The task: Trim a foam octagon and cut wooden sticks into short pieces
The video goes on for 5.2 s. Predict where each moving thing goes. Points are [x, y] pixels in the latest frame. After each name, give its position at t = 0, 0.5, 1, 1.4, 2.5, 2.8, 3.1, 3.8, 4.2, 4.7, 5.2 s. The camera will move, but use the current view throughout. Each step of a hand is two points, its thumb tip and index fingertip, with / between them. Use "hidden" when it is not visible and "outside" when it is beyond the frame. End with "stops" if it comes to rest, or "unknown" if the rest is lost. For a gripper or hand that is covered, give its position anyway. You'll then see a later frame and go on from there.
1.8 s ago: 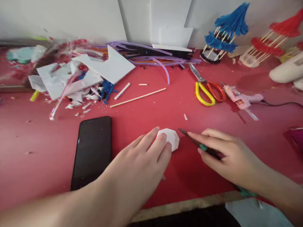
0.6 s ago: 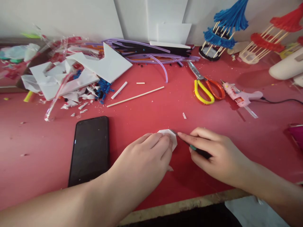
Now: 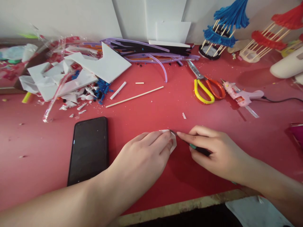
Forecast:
white foam octagon: [170, 139] [170, 139] [171, 139] [171, 138] [170, 139] [170, 146] [171, 148] [171, 148] [171, 148] [171, 148] [177, 122]
green and black utility knife: [202, 150] [202, 151] [200, 150] [198, 151] [212, 164] [215, 157] [209, 129] [214, 127] [214, 127] [213, 128] [217, 135]
long wooden stick: [135, 96] [135, 96] [135, 96] [135, 96] [135, 96] [135, 96] [135, 96] [135, 96] [143, 89] [128, 83] [128, 83]
small white foam sliver: hidden hidden hidden hidden [173, 131] [173, 131] [173, 131] [182, 125] [139, 94] [136, 93] [136, 93]
left hand: [161, 151]/[174, 142] [164, 150]/[172, 143] [166, 151]/[171, 144] [164, 148]/[172, 143] [167, 148]/[173, 141] [156, 153]/[174, 146] [155, 132]/[165, 129] [182, 123]/[183, 129] [141, 94]/[143, 98] [181, 170]/[174, 131] [179, 138]/[174, 100]
right hand: [196, 148]/[175, 136] [194, 148]/[175, 137] [192, 147]/[175, 140] [191, 147]/[175, 140] [203, 159]/[184, 150] [207, 152]/[189, 133] [199, 117]/[193, 98] [203, 113]/[198, 95] [202, 114]/[198, 96] [202, 113]/[199, 95] [203, 116]/[197, 108]

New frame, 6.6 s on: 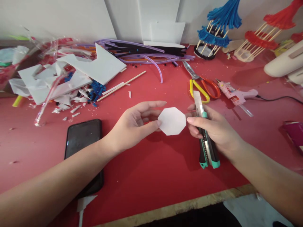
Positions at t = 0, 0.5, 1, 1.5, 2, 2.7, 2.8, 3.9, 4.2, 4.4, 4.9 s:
white foam octagon: [172, 121] [172, 122] [168, 131] [168, 128] [168, 128] [168, 128] [168, 128] [168, 128] [168, 128] [168, 128] [165, 135]
green and black utility knife: [205, 132] [204, 132] [208, 131] [201, 146] [211, 139] [209, 146] [213, 140] [213, 132] [215, 140] [215, 132] [202, 139]
left hand: [164, 123]/[166, 105] [163, 124]/[168, 109] [163, 126]/[167, 120] [176, 153]/[181, 155] [131, 101]/[138, 100] [165, 128]/[170, 134] [133, 101]/[141, 96] [175, 121]/[170, 114] [178, 120]/[181, 121] [140, 101]/[146, 92] [157, 149]/[172, 138]
right hand: [187, 119]/[190, 111] [188, 119]/[191, 110] [190, 118]/[193, 110] [181, 154]/[178, 137] [189, 130]/[188, 121] [186, 143]/[184, 129] [191, 130]/[190, 122] [194, 120]/[198, 114] [195, 134]/[191, 122] [203, 111]/[195, 106] [191, 139]/[182, 123]

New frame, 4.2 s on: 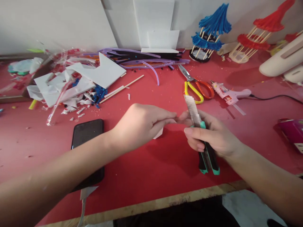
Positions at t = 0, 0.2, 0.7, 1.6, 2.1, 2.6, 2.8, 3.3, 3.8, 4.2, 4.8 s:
green and black utility knife: [202, 136] [205, 129] [194, 136] [189, 146] [190, 146] [189, 146] [191, 147] [190, 146] [188, 145] [189, 145] [192, 149]
left hand: [170, 119]/[173, 120] [136, 102]/[142, 94] [152, 146]/[166, 136] [153, 145]/[166, 137] [158, 144]/[166, 138] [157, 144]/[165, 138] [156, 145]/[166, 138] [158, 146]/[165, 139] stops
right hand: [184, 130]/[181, 120] [193, 110]/[187, 105] [184, 136]/[176, 122] [187, 147]/[170, 134] [187, 147]/[169, 134] [186, 147]/[168, 133] [187, 148]/[169, 135] [186, 147]/[169, 136] [185, 146]/[169, 137] [187, 146]/[171, 139] [187, 149]/[171, 139]

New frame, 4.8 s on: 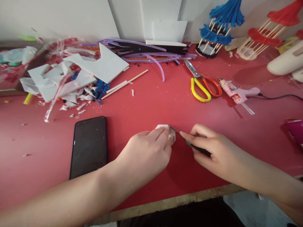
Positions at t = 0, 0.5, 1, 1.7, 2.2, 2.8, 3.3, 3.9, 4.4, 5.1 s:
white foam octagon: [167, 132] [167, 133] [161, 143] [161, 143] [167, 140] [168, 133] [170, 135] stops
green and black utility knife: [200, 149] [213, 162] [204, 149] [208, 124] [207, 125] [199, 141] [201, 144] stops
left hand: [165, 145]/[172, 138] [161, 144]/[172, 138] [163, 129]/[171, 125] [127, 90]/[125, 93] [154, 149]/[162, 136] [159, 149]/[168, 145] [168, 144]/[174, 139] [167, 143]/[174, 137] [165, 144]/[175, 136] [167, 142]/[175, 138]
right hand: [194, 149]/[177, 138] [209, 162]/[189, 147] [200, 150]/[179, 136] [202, 119]/[194, 100] [200, 119]/[191, 101] [195, 142]/[179, 127] [198, 145]/[178, 130] stops

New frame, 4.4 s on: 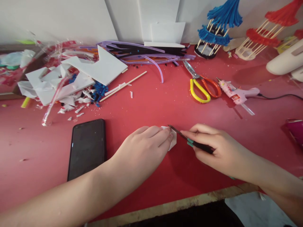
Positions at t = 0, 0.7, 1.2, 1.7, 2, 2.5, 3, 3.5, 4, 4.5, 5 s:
white foam octagon: [170, 139] [171, 138] [170, 137] [171, 137] [171, 137] [171, 136] [171, 136] [169, 136] [165, 146] [164, 146] [164, 142]
green and black utility knife: [201, 146] [201, 148] [201, 149] [200, 149] [200, 150] [196, 148] [197, 148] [208, 160] [214, 143] [205, 139] [193, 141]
tiny white foam chip: hidden hidden hidden hidden hidden hidden hidden [175, 132] [175, 132] [177, 134] [162, 108]
left hand: [165, 146]/[174, 139] [167, 145]/[175, 140] [162, 145]/[174, 139] [163, 145]/[174, 138] [164, 145]/[174, 138] [164, 145]/[173, 139] [165, 145]/[172, 139] [168, 144]/[174, 138] [159, 141]/[160, 137] [156, 159]/[157, 139] [159, 159]/[172, 146]
right hand: [198, 147]/[177, 133] [198, 149]/[178, 135] [198, 149]/[179, 134] [197, 149]/[179, 136] [195, 149]/[178, 135] [193, 148]/[175, 134] [192, 147]/[175, 136] [202, 158]/[184, 144] [207, 138]/[193, 123] [182, 124]/[183, 125] [185, 140]/[172, 129]

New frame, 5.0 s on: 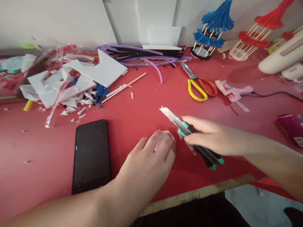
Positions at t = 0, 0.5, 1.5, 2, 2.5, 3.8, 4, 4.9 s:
green and black utility knife: [193, 137] [194, 148] [198, 152] [197, 152] [197, 152] [200, 154] [199, 154] [213, 164]
left hand: [161, 155]/[172, 143] [162, 152]/[171, 143] [163, 151]/[172, 142] [162, 151]/[171, 143] [162, 151]/[172, 144] [165, 151]/[171, 144] [166, 151]/[172, 143] [167, 149]/[170, 146]
right hand: [185, 136]/[172, 127] [192, 148]/[175, 133] [192, 149]/[173, 138] [191, 150]/[173, 138] [193, 150]/[173, 139] [193, 151]/[171, 136] [194, 151]/[172, 137] [208, 161]/[183, 146]

